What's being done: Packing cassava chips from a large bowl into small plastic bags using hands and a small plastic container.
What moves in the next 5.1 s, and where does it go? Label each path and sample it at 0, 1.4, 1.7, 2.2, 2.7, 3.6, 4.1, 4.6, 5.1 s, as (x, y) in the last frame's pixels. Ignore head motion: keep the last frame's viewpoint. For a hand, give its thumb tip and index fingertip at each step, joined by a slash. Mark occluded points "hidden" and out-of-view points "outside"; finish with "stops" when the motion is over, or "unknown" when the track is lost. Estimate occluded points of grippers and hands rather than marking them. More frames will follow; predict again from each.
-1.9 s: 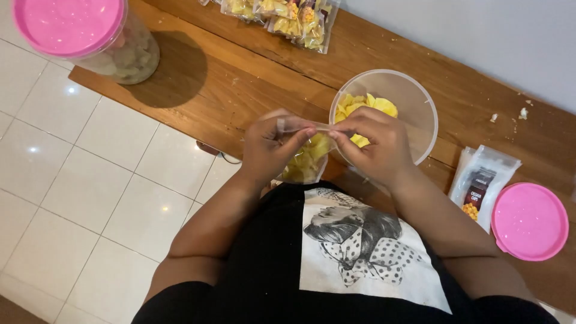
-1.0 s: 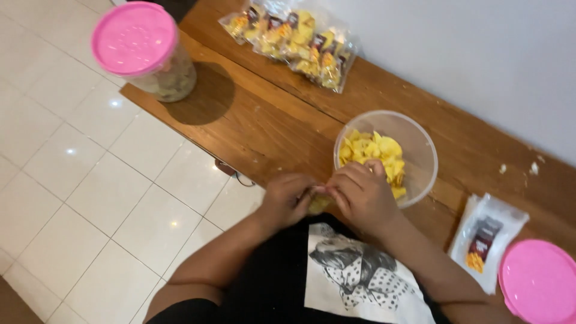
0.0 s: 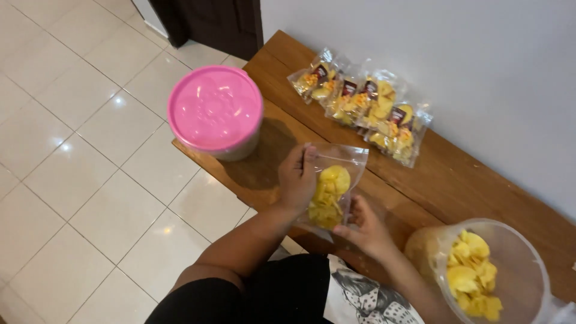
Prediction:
clear bag filled with chips: (331, 191) (312, 83) (316, 88) stops
left hand: (309, 148)/(314, 149) (310, 116)/(298, 106) (318, 129)/(316, 122) (440, 273)/(449, 272) outside outside outside outside outside/(495, 307)
right hand: (332, 233)/(342, 198) (302, 108)/(317, 94) (322, 171)/(329, 160) (426, 288)/(439, 275) outside outside outside outside outside

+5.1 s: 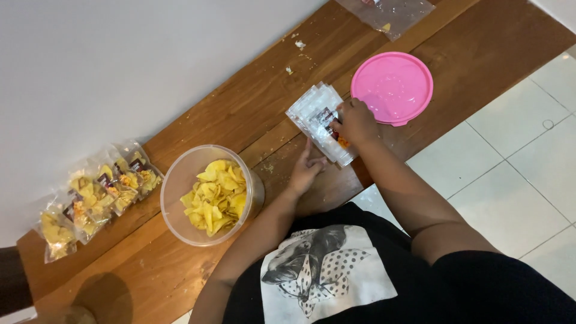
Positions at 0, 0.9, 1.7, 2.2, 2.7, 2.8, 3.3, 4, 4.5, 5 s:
clear labeled zip bag: (330, 131) (333, 127) (289, 159) (297, 163) (294, 157) (292, 156) (309, 166) (225, 158) (88, 270) (94, 281)
left hand: (325, 162)/(310, 142) (326, 153)/(309, 135) (316, 168)/(308, 170) (326, 179)/(313, 183) (325, 179)/(307, 182) (329, 179)/(309, 180) (307, 163)/(308, 170) (242, 180)/(239, 175) (162, 243)/(70, 244) (139, 243)/(105, 231)
right hand: (331, 124)/(339, 109) (332, 119)/(331, 116) (321, 172)/(311, 150) (331, 184)/(319, 164) (325, 175)/(318, 164) (320, 173)/(314, 163) (317, 166)/(324, 168) (240, 176)/(260, 177) (113, 251)/(142, 244) (139, 260)/(135, 251)

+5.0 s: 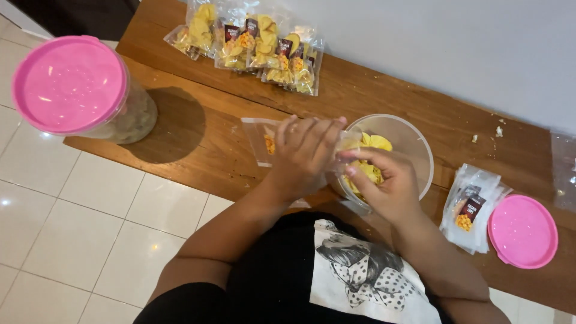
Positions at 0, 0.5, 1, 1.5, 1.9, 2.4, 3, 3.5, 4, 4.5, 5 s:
clear labeled zip bag: (301, 146) (337, 150) (310, 156) (315, 169) (317, 171) (318, 166) (360, 166) (348, 166) (330, 157) (323, 165) (325, 163)
left hand: (338, 153)/(343, 121) (322, 151)/(324, 116) (356, 164)/(349, 126) (324, 186)/(326, 140) (329, 187)/(327, 142) (328, 191)/(333, 141) (379, 194)/(377, 134) (366, 187)/(375, 137) (341, 177)/(334, 127) (328, 185)/(327, 138) (334, 187)/(333, 139)
right hand: (342, 169)/(343, 159) (364, 159)/(355, 157) (350, 171)/(344, 154) (346, 187)/(345, 159) (351, 193)/(347, 167) (385, 152)/(384, 143) (400, 147)/(405, 138) (394, 169)/(391, 143) (378, 153)/(374, 135) (355, 175)/(350, 140) (363, 172)/(363, 152)

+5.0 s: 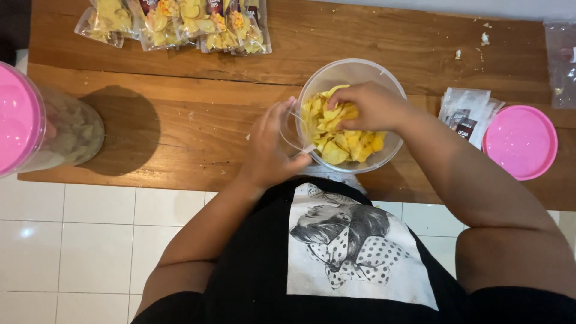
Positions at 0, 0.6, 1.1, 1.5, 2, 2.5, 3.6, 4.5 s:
clear labeled zip bag: (290, 132) (294, 139) (304, 138) (308, 137) (310, 135) (296, 111) (261, 123) (297, 129)
left hand: (306, 155)/(290, 103) (317, 159)/(308, 102) (330, 158)/(330, 100) (339, 150)/(327, 92) (341, 145)/(326, 89) (317, 119)/(284, 70) (290, 133)/(250, 92) (308, 151)/(298, 106)
right hand: (338, 128)/(332, 106) (361, 121)/(359, 98) (357, 128)/(349, 98) (353, 117)/(348, 85) (351, 115)/(349, 89) (382, 77)/(389, 60) (322, 142)/(313, 105) (341, 111)/(354, 82)

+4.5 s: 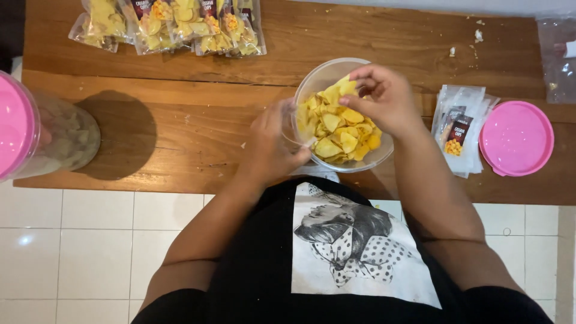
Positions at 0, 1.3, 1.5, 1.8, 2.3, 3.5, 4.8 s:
clear labeled zip bag: (292, 128) (289, 130) (287, 129) (296, 128) (308, 135) (288, 134) (293, 115)
left hand: (304, 150)/(293, 105) (301, 145)/(287, 99) (300, 147)/(288, 102) (305, 151)/(299, 100) (317, 158)/(315, 104) (316, 160)/(286, 92) (289, 132)/(316, 99)
right hand: (336, 109)/(348, 80) (331, 137)/(323, 123) (329, 132)/(323, 117) (341, 113)/(344, 92) (331, 129)/(334, 111) (297, 147)/(297, 144) (304, 130)/(307, 114)

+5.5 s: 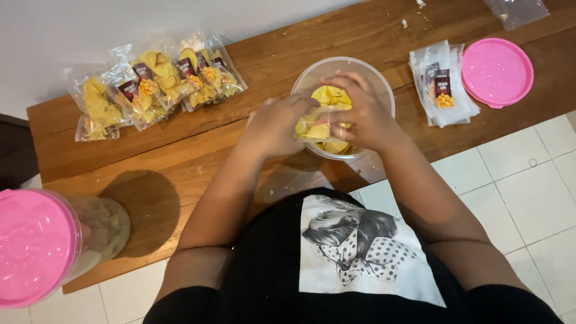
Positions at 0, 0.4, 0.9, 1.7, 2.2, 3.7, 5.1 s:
clear labeled zip bag: (308, 126) (294, 115) (293, 120) (299, 128) (289, 138) (310, 143) (301, 129)
left hand: (301, 144)/(318, 104) (296, 144)/(296, 93) (301, 154)/(314, 100) (309, 151)/(291, 116) (313, 150)/(288, 115) (336, 159)/(311, 116) (323, 140)/(298, 109)
right hand: (324, 126)/(320, 122) (368, 102)/(357, 97) (331, 127)/(318, 81) (334, 118)/(322, 103) (310, 149)/(297, 123) (324, 115)/(317, 101) (293, 115)/(292, 102)

